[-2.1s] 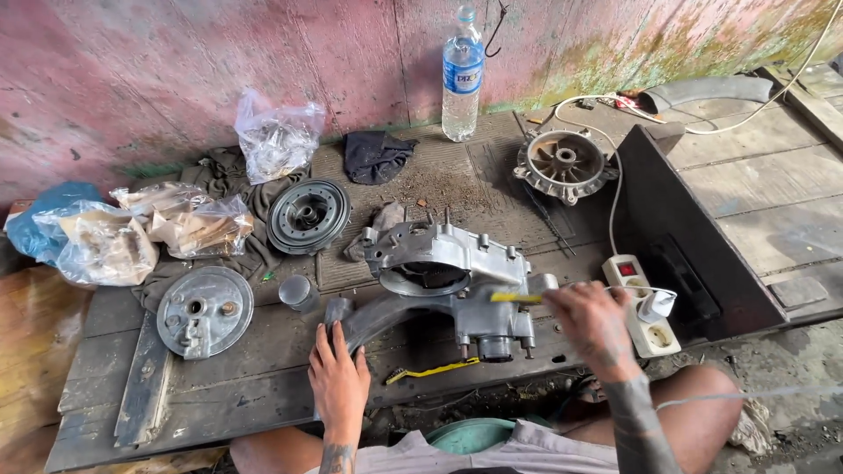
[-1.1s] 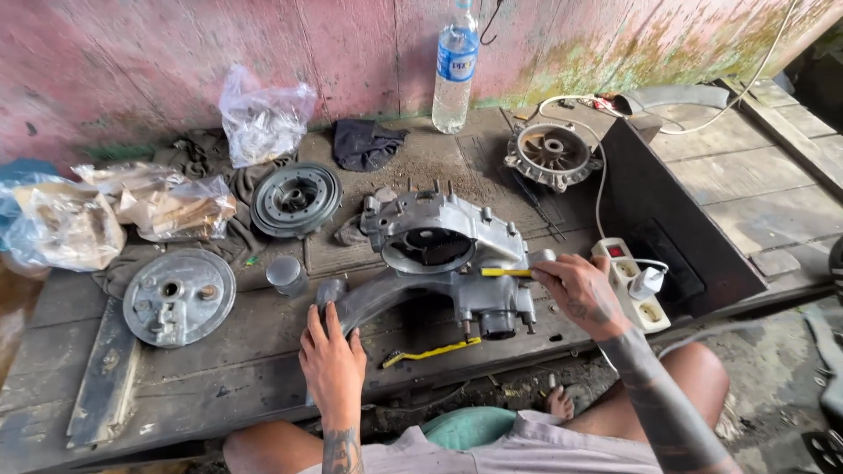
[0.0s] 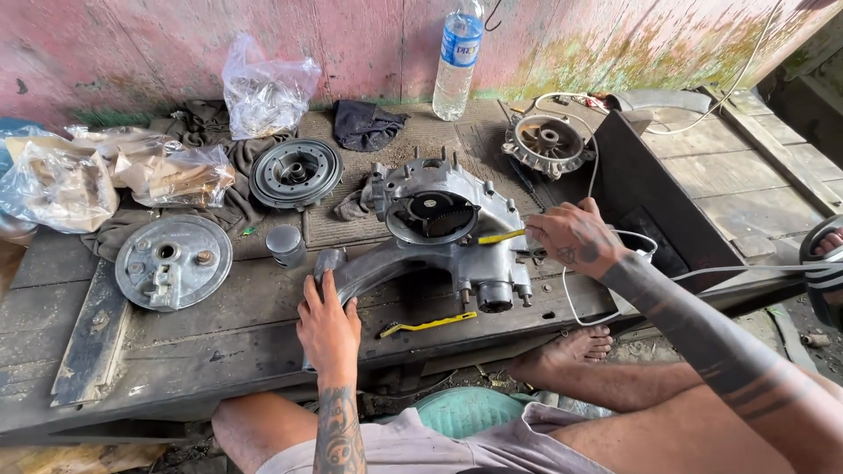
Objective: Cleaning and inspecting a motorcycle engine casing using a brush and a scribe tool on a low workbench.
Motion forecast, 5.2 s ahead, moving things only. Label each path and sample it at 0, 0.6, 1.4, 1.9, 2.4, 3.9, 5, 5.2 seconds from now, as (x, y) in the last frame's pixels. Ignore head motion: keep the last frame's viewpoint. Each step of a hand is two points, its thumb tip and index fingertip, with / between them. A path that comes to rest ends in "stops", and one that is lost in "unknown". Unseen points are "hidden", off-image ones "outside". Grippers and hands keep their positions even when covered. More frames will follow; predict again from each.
yellow-handled wire brush: (510, 236) (500, 236) (497, 243) (491, 236) (491, 234) (493, 238) (497, 225) (494, 222)
left hand: (353, 302)/(326, 274) (349, 301)/(321, 274) (416, 304)/(404, 291) (537, 318)/(543, 328) (596, 359)/(607, 361) (304, 405)/(286, 350) (517, 413)/(550, 406) (564, 333)/(593, 345)
right hand: (530, 232)/(537, 235) (524, 230)/(530, 235) (519, 239)/(515, 232) (514, 225)/(508, 220) (516, 225)/(509, 218) (529, 238)/(510, 225) (521, 225)/(517, 219) (525, 232)/(507, 213)

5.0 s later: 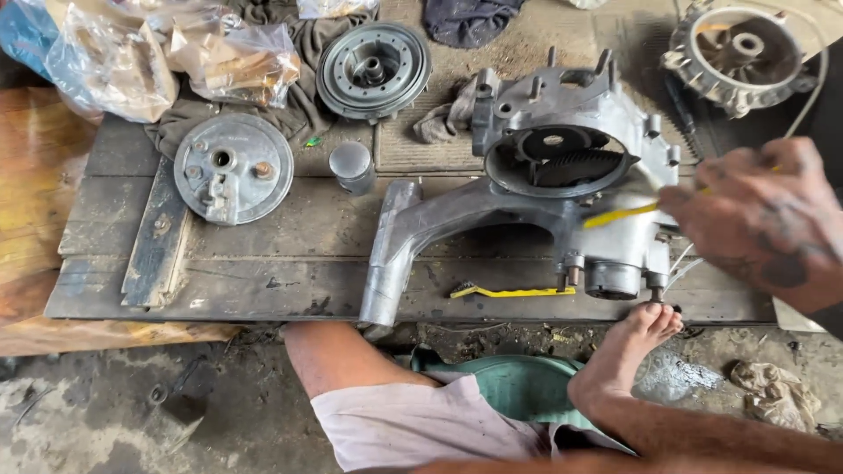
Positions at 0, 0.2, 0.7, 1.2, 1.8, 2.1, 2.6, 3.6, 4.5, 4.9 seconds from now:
yellow-handled wire brush: (635, 211) (634, 206) (631, 217) (623, 234) (631, 227) (641, 232) (648, 212) (686, 215) (702, 216) (660, 215)
left hand: outside (723, 417)/(740, 413) (734, 313)/(735, 335) (730, 385)/(692, 404) (729, 400)/(686, 393) (734, 388)/(655, 334) (723, 415)/(677, 415) (718, 391)/(652, 306) (533, 427)/(528, 409) (274, 355)/(256, 309)
right hand: (676, 219)/(671, 207) (682, 232)/(659, 197) (681, 237)/(654, 211) (677, 223)/(638, 193) (687, 215)/(673, 211) (684, 232)/(677, 225) (701, 211)/(690, 199) (738, 224)/(755, 192) (758, 225)/(757, 215) (690, 206)/(686, 191)

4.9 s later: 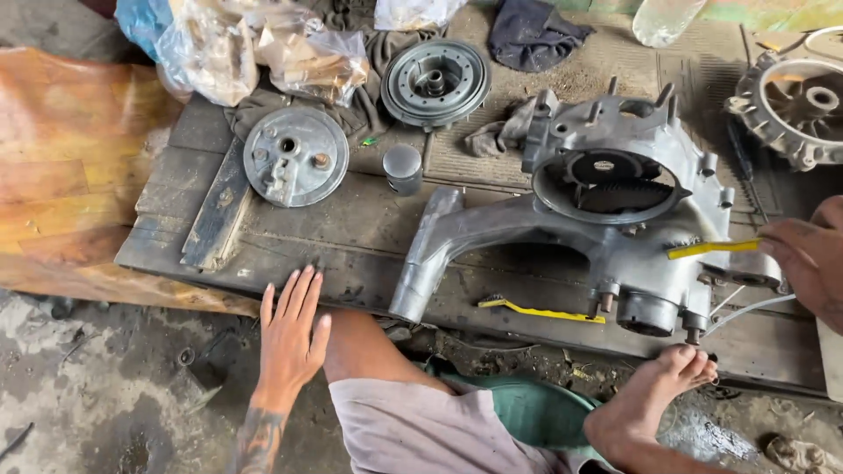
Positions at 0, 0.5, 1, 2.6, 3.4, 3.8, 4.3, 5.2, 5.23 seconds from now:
yellow-handled wire brush: (731, 246) (712, 242) outside (727, 235) (727, 223) (733, 204) (683, 240) (664, 259) (674, 257)
left hand: (329, 313)/(321, 268) (291, 310)/(277, 273) (292, 314)/(276, 282) (259, 201)/(228, 190) (259, 203)/(229, 193) stops
right hand: (767, 241)/(765, 225) (767, 233)/(763, 224) outside (829, 232)/(831, 234) (770, 218)/(770, 216) (795, 211)/(774, 198) (737, 238)/(728, 219) (724, 256)/(699, 250) (731, 254)/(715, 248)

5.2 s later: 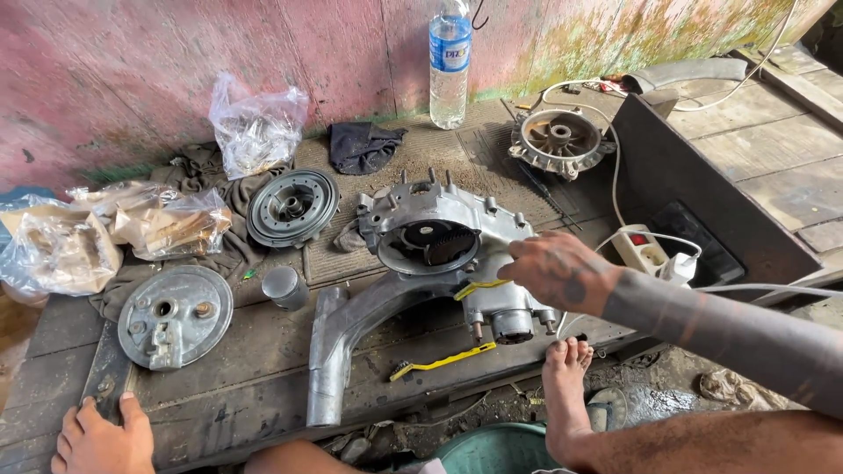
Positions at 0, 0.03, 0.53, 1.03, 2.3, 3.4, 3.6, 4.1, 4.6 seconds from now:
yellow-handled wire brush: (490, 284) (492, 281) (532, 252) (546, 251) (479, 284) (472, 288) (471, 291) (447, 231) (452, 222)
left hand: (129, 398)/(90, 404) (129, 399)/(89, 405) (139, 408)/(100, 423) (370, 304)/(348, 280) (371, 292)/(357, 294) stops
right hand: (522, 265)/(507, 268) (522, 263)/(511, 263) (560, 246)/(563, 249) (577, 245)/(568, 244) (516, 242)/(526, 244) (491, 270)/(507, 266) (503, 266)/(505, 267) (474, 240)/(489, 243) (488, 236)/(476, 224)

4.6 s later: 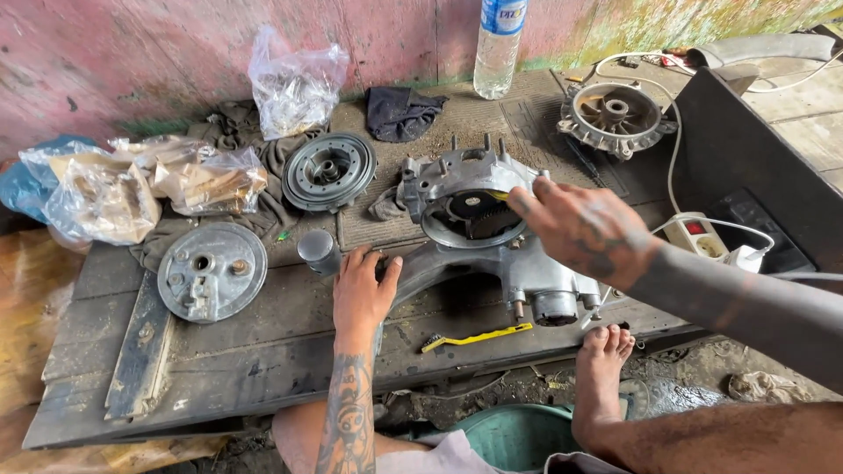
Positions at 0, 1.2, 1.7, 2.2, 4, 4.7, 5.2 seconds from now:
yellow-handled wire brush: (502, 196) (472, 243) (475, 273) (483, 248) (512, 239) (532, 228) (524, 233)
left hand: (399, 262)/(384, 262) (397, 260)/(382, 260) (396, 259)/(382, 259) (398, 261)/(385, 262) (399, 267)/(386, 266) (404, 265)/(392, 250) (489, 267)/(479, 219)
right hand: (540, 214)/(527, 200) (501, 262)/(492, 255) (481, 273)/(474, 281) (503, 250)/(487, 234) (538, 241)/(548, 254) (563, 232)/(559, 220) (544, 228)/(563, 240)

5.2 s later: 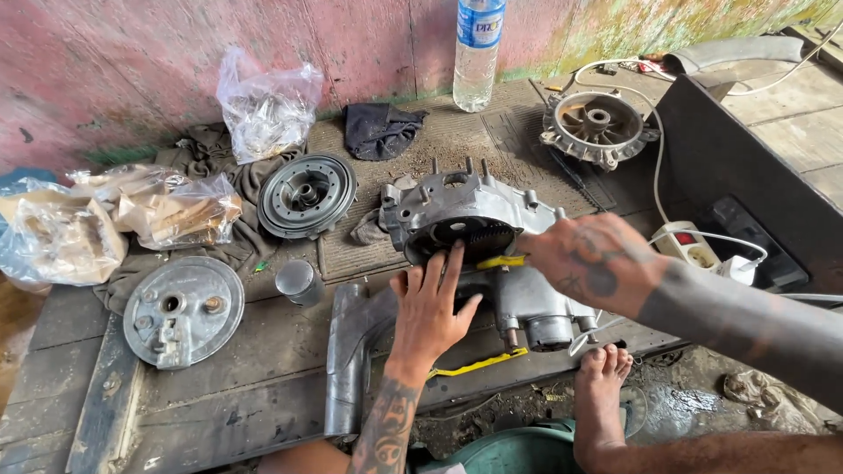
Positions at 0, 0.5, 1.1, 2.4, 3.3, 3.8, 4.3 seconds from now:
left hand: (476, 292)/(462, 244) (477, 285)/(459, 248) (479, 284)/(462, 251) (480, 287)/(462, 258) (479, 288)/(459, 262) (479, 288)/(460, 266) (480, 288)/(462, 258)
right hand: (530, 255)/(551, 267) (535, 265)/(531, 254) (531, 265)/(531, 264) (530, 249)/(550, 269) (535, 272)/(547, 271) (535, 261)/(554, 271) (534, 263)/(549, 271)

